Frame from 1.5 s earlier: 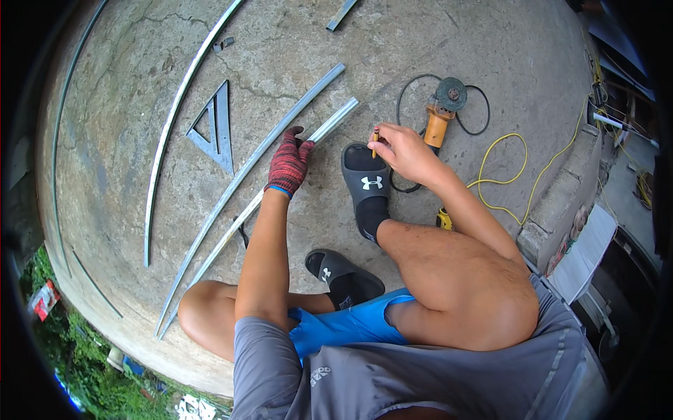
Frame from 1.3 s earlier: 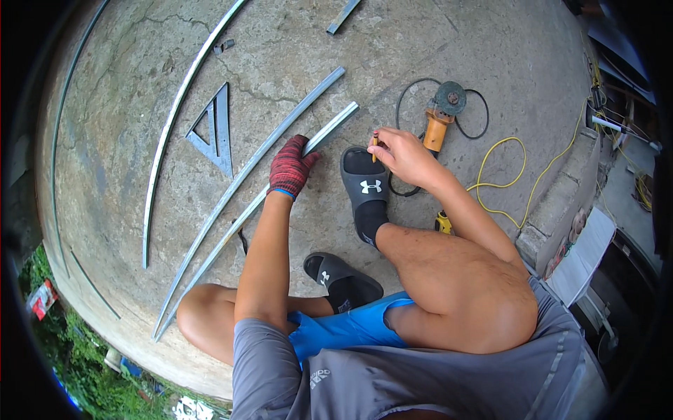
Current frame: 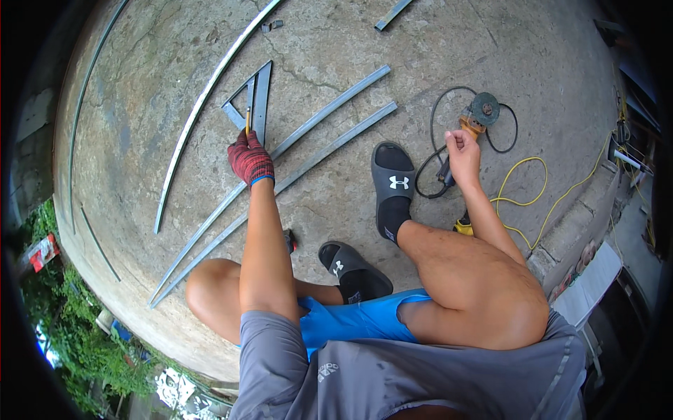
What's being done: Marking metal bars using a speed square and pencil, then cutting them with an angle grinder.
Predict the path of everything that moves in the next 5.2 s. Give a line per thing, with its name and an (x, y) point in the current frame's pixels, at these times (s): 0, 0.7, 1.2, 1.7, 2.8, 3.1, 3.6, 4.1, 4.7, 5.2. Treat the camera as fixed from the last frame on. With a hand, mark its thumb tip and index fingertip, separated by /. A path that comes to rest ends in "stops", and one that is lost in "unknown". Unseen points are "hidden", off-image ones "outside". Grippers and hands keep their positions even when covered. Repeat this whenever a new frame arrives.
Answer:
metal speed square: (251, 103) (251, 103) (251, 103) (251, 103) (251, 103) (251, 103) (251, 103) (243, 109) (247, 108) (321, 98)
yellow pencil: (248, 122) (214, 136) (220, 131) (214, 133) (412, 118) (418, 120) (422, 122) (423, 121) (423, 123) (423, 108)
metal bar with rust patch: (248, 214) (248, 214) (248, 214) (248, 214) (270, 194) stops
left hand: (251, 134)/(244, 132) (310, 137)/(297, 126) (226, 140)/(212, 142) (235, 131)/(215, 138) (355, 141)/(342, 126) (338, 144)/(330, 133) (338, 145)/(335, 134) (231, 122)/(211, 130) (236, 114)/(224, 128) (289, 99)/(289, 101)
right hand: (436, 136)/(438, 138) (451, 129)/(455, 134) (472, 127)/(479, 139) (417, 111)/(422, 112) (407, 108)/(398, 114) (415, 107)/(406, 113) (419, 109)/(411, 114) (422, 110)/(412, 114) (421, 112)/(411, 117) (414, 108)/(410, 107)

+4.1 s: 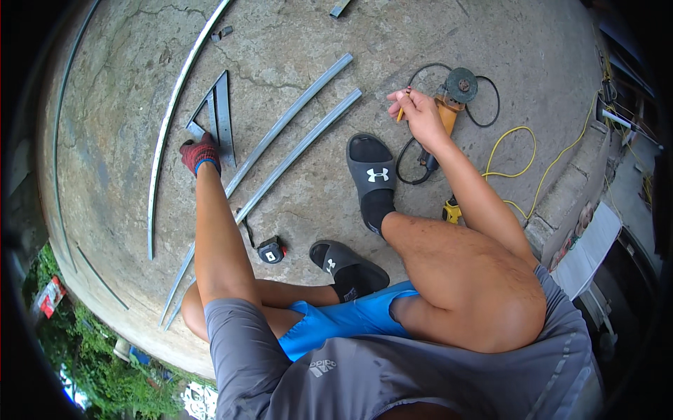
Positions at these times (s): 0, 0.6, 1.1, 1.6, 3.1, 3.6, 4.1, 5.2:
metal speed square: (216, 118) (219, 115) (286, 100) (339, 86) (357, 121) (358, 123) stops
yellow pencil: (403, 107) (404, 109) (401, 93) (381, 122) (372, 98) (368, 98) (384, 91) (370, 84)
metal bar with rust patch: (247, 209) (247, 209) (247, 209) (247, 209) (256, 190) stops
left hand: (207, 131)/(189, 142) (210, 122)/(202, 138) (257, 103)/(258, 105) (349, 106)/(321, 85) (325, 131)/(329, 97) (333, 116)/(327, 101) (337, 118)/(334, 102) (339, 117)/(337, 95)
right hand: (401, 93)/(392, 99) (401, 96)/(391, 102) (392, 94)/(388, 92) (359, 144)/(357, 124) (360, 109)/(358, 97) (359, 105)/(358, 100) (393, 75)/(382, 84) (370, 90)/(362, 86)

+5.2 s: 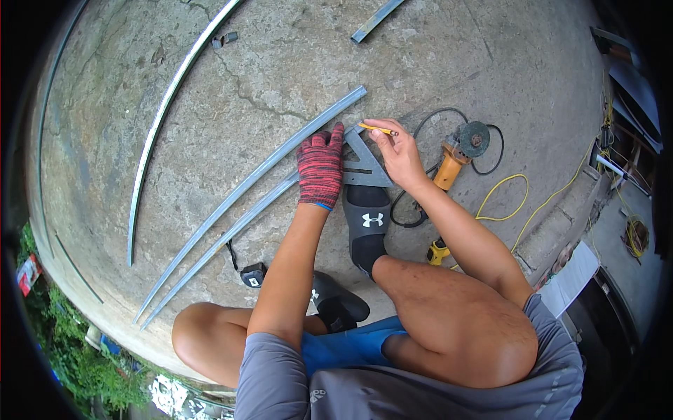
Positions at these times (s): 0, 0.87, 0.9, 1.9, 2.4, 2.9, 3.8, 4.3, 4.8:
metal speed square: (359, 165) (358, 163) (358, 164) (338, 150) (336, 183) (336, 183) (321, 158) (342, 143) (370, 100)
yellow pencil: (377, 129) (371, 131) (372, 132) (421, 104) (401, 61) (404, 39) (398, 98) (370, 139) (412, 117)
long galvanized metal bar: (226, 204) (226, 204) (226, 204) (226, 204) (226, 204) (226, 204) (226, 204) (237, 215) (237, 207)
left hand: (335, 150)/(337, 126) (336, 148)/(337, 124) (335, 149)/(338, 124) (304, 141)/(309, 118) (463, 212)/(485, 190) (512, 239)/(539, 218) (287, 151)/(279, 134) (300, 128)/(297, 114) (302, 128)/(299, 101)
right hand: (375, 130)/(366, 123) (370, 135)/(362, 126) (370, 134)/(363, 126) (424, 98)/(405, 99) (409, 53)/(388, 54) (410, 34)/(389, 36) (400, 89)/(384, 94) (363, 144)/(365, 138) (397, 119)/(395, 115)

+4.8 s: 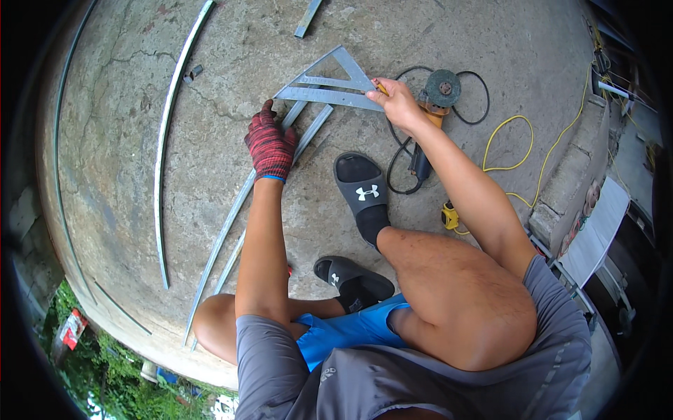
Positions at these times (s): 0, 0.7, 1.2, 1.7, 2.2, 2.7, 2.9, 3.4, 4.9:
metal speed square: (330, 83) (303, 86) (302, 102) (313, 104) (322, 112) stops
yellow pencil: (381, 87) (357, 88) (343, 100) (353, 96) (361, 104) (358, 106) (357, 106) (358, 106) (365, 84)
long galvanized metal bar: (236, 208) (226, 202) (230, 189) (234, 185) (237, 177) (232, 166) (232, 166) (233, 166) (229, 174)
left hand: (282, 127)/(272, 105) (285, 126)/(274, 109) (277, 118)/(263, 98) (294, 109)/(284, 83) (305, 107)/(293, 84) (299, 106)/(292, 82) (299, 106)/(293, 81) stops
right hand: (366, 93)/(365, 90) (342, 93)/(339, 89) (329, 108)/(333, 100) (341, 102)/(344, 99) (348, 110)/(349, 108) (345, 112)/(346, 109) (345, 113)/(345, 108) (345, 112)/(345, 107) (351, 88)/(349, 86)

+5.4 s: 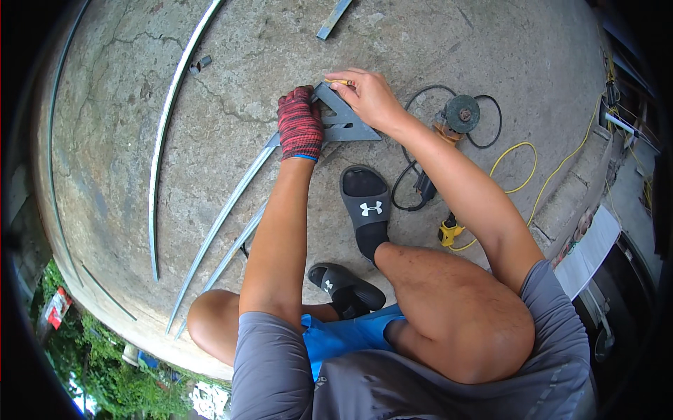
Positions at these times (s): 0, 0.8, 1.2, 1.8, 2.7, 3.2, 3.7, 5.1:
metal speed square: (336, 119) (339, 116) (279, 114) (205, 138) stops
yellow pencil: (341, 82) (350, 88) (390, 96) (372, 130) (221, 156) stops
metal bar with rust patch: (253, 223) (253, 223) (253, 223) (241, 245) (246, 236) (247, 236) (246, 230) (246, 230)
orange angle grinder: (448, 134) (448, 134) (448, 134) (448, 134) (448, 134) (445, 138) (440, 139) (423, 117)
left hand: (315, 104)/(309, 88) (313, 101)/(310, 86) (244, 104)/(241, 94) (316, 166)/(297, 148) (301, 165)/(279, 150) (308, 173)/(301, 157) (392, 181)/(365, 148) (440, 182)/(421, 146)
right hand: (334, 84)/(329, 77) (341, 93)/(335, 83) (385, 91)/(379, 94) (371, 139)/(364, 124) (446, 138)/(452, 141) (433, 133)/(441, 128) (425, 134)/(433, 123) (413, 109)/(413, 99)

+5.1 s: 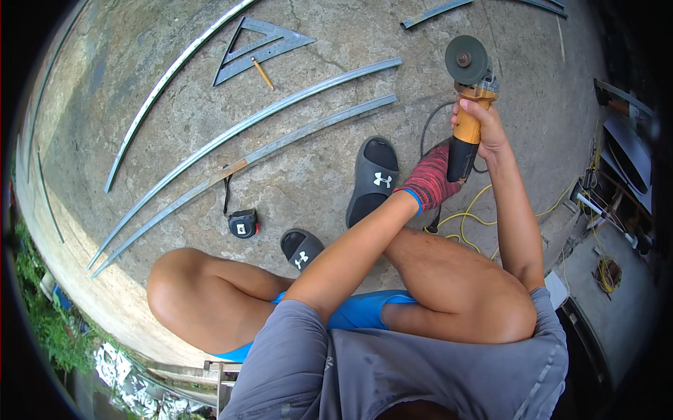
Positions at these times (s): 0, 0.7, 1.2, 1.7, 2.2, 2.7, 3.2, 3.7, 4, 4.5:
orange angle grinder: (468, 110) (450, 110) (446, 109) (444, 108) (444, 107) (444, 107) (443, 105) (442, 104) (440, 101) (437, 100)
left hand: (451, 177)/(444, 143) (342, 127)/(346, 110) stops
right hand: (461, 103)/(458, 99) (445, 123)/(446, 115) (445, 122)/(446, 117) (443, 121)/(445, 117) (444, 120)/(446, 115) (445, 120)/(447, 115) (446, 119)/(448, 113) (446, 116)/(448, 111) (446, 116)/(447, 110) (442, 113)/(445, 107)

